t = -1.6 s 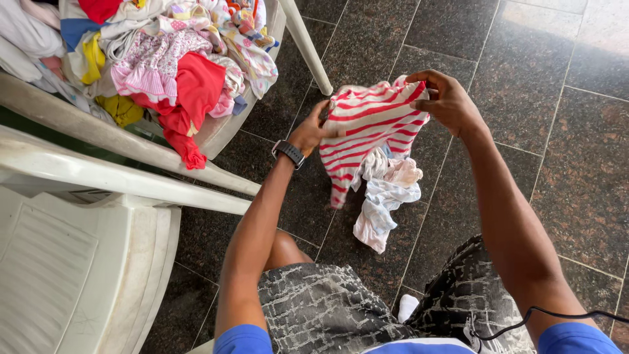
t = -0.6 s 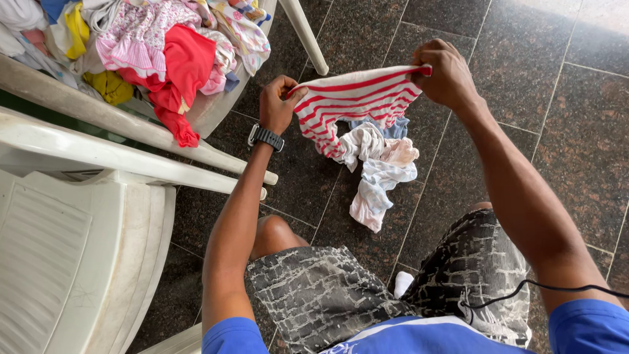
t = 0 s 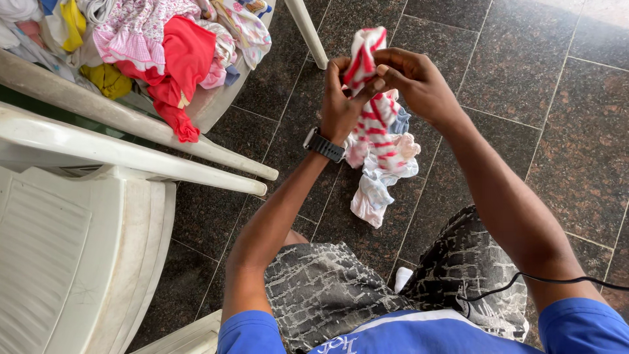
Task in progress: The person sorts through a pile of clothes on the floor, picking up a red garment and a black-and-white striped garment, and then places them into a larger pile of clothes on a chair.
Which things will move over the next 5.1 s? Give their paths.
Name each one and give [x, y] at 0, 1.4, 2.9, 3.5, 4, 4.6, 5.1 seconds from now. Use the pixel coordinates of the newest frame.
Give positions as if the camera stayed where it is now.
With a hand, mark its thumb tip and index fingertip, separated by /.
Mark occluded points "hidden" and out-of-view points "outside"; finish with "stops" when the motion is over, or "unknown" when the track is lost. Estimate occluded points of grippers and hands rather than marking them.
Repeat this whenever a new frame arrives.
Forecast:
red-and-white striped garment: [370, 88] [375, 65] [378, 107] [392, 170] [451, 151] outside [414, 70]
left hand: [373, 78]/[356, 69] [322, 94]/[350, 83] [360, 117]/[358, 107] [364, 176]/[366, 164] [378, 184]/[380, 156] [476, 260]/[462, 204] [285, 131]/[313, 109]
right hand: [379, 69]/[369, 63] [384, 71]/[385, 60] [382, 113]/[378, 110] [402, 173]/[394, 168] [515, 130]/[482, 112] outside outside/[464, 3]

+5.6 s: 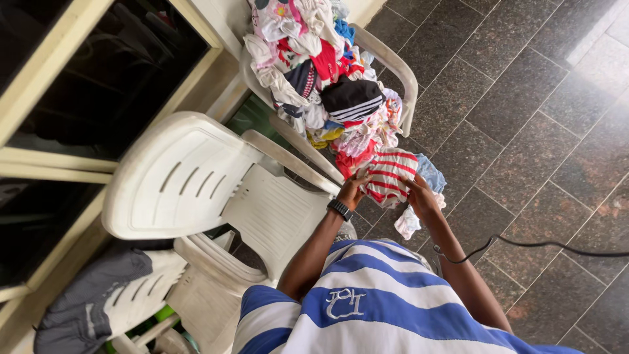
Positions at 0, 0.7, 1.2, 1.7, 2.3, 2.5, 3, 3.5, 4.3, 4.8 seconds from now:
red-and-white striped garment: [389, 175] [358, 120] [349, 91] [344, 102] [347, 95] stops
left hand: [369, 177]/[372, 171] [338, 122]/[336, 117] [340, 101]/[326, 87] [347, 111]/[335, 90] [347, 114]/[335, 91] [344, 127]/[332, 106] [334, 176]/[328, 163] [342, 187]/[337, 179] [377, 243]/[370, 240] [396, 235]/[389, 231]
right hand: [405, 176]/[401, 171] [366, 116]/[371, 112] [347, 106]/[360, 78] [342, 106]/[342, 80] [353, 105]/[359, 80] [374, 121]/[381, 109] [414, 222]/[414, 225] [429, 242]/[430, 244] [481, 310]/[478, 307] [465, 285]/[462, 285]

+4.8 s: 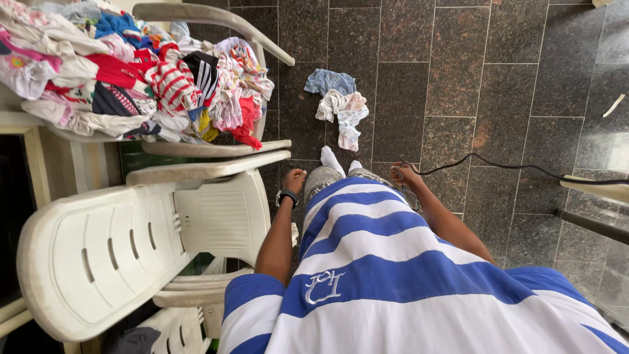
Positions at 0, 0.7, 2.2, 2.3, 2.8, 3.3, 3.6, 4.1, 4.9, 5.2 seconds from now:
white garment with pale blue print: [342, 110] [342, 110] [341, 108] [338, 106] [343, 110] [347, 108] [340, 79] [347, 69] [329, 61] [330, 67]
pale pink garment: [349, 139] [349, 139] [349, 139] [349, 139] [349, 139] [349, 139] [349, 139] [349, 139] [349, 139] [341, 116]
left hand: [308, 167]/[304, 167] [303, 144]/[301, 147] [329, 107]/[331, 100] [330, 105]/[331, 102] [333, 104]/[336, 92] [336, 82]/[333, 82] [332, 62]/[329, 68] [342, 58]/[343, 59] [322, 51]/[322, 50] [322, 51]/[322, 51]
right hand: [387, 165]/[388, 166] [371, 133]/[371, 133] [341, 120]/[339, 111] [341, 123]/[339, 114] [343, 122]/[344, 123] [341, 91]/[340, 88] [341, 70]/[341, 69] [353, 48]/[352, 45] [349, 106]/[349, 90] [345, 98]/[345, 97]

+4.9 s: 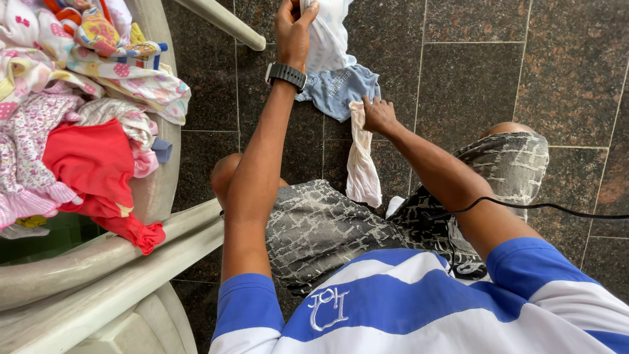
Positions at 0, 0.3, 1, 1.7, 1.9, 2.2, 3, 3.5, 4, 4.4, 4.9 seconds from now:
white garment with pale blue print: [328, 35] [331, 50] [327, 45] [330, 37] [330, 35] [318, 9] outside [367, 29] [384, 56] hidden hidden
pale pink garment: [362, 159] [356, 155] [350, 118] [350, 118] [349, 121] [352, 75] [394, 14] [403, 11] [362, 13] outside outside
blue garment: [340, 90] [340, 90] [340, 90] [326, 98] [323, 97] [314, 78] [361, 37] [388, 34] outside outside outside
left hand: [312, 5]/[313, 5] [312, 5]/[312, 7] [312, 4]/[313, 8] [312, 5]/[317, 2] [310, 1]/outside outside [335, 11]/[343, 0] [354, 22]/[361, 6] [354, 17]/[344, 1] outside [347, 6]/outside
right hand: [367, 124]/[366, 95] [359, 110]/[358, 107] [366, 103]/[378, 82] [350, 114]/[373, 105] [350, 109]/[359, 107] [360, 66]/[362, 62] outside outside [398, 1]/outside [387, 17]/[383, 14] [388, 25]/outside

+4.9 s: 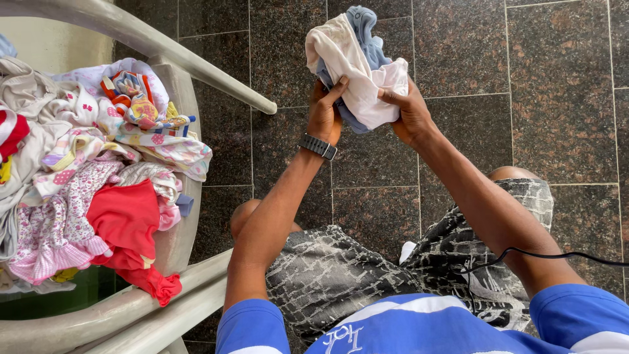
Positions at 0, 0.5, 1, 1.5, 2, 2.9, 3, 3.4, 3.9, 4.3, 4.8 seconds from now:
pale pink garment: [356, 75] [370, 76] [360, 81] [351, 89] [350, 85] [352, 90] [356, 107] [364, 192] hidden hidden hidden
blue garment: [366, 41] [365, 42] [357, 45] [357, 49] [355, 49] [353, 60] [354, 78] [352, 151] [445, 255] hidden outside
left hand: [343, 81]/[337, 64] [306, 66]/[311, 68] [305, 68]/[334, 57] [307, 68]/[324, 59] [306, 70]/[322, 60] [313, 93]/[329, 85] [314, 110]/[329, 102] [295, 188]/[317, 173] [270, 320]/[331, 262] outside/[320, 349] outside
right hand: [378, 93]/[383, 70] [390, 85]/[393, 59] [388, 90]/[383, 67] [378, 95]/[378, 71] [375, 95]/[376, 69] [377, 94]/[376, 75] [380, 109]/[378, 93] [407, 190]/[393, 170] unknown

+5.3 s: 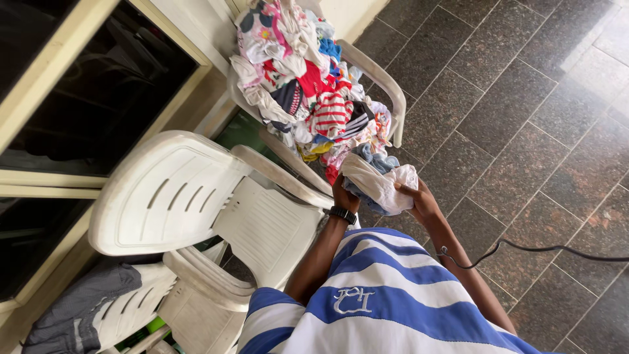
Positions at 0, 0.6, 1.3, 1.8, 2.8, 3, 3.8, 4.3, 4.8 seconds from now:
pale pink garment: [378, 184] [354, 150] [325, 96] [319, 102] [324, 102] [325, 101] [330, 103] stops
blue garment: [376, 160] [352, 127] [336, 109] [345, 115] [347, 111] [349, 112] stops
left hand: [342, 170]/[353, 162] [318, 148]/[328, 137] [307, 110]/[298, 120] [320, 102]/[297, 126] [323, 108]/[303, 122] [323, 116]/[302, 129] [321, 203]/[323, 208] [347, 243]/[350, 246] [362, 250]/[364, 251]
right hand: [398, 185]/[397, 172] [373, 143]/[373, 131] [332, 87]/[349, 65] [329, 94]/[334, 66] [330, 93]/[335, 66] [335, 92]/[342, 62] [392, 130]/[394, 128] [404, 161]/[405, 161] [416, 164]/[417, 167]

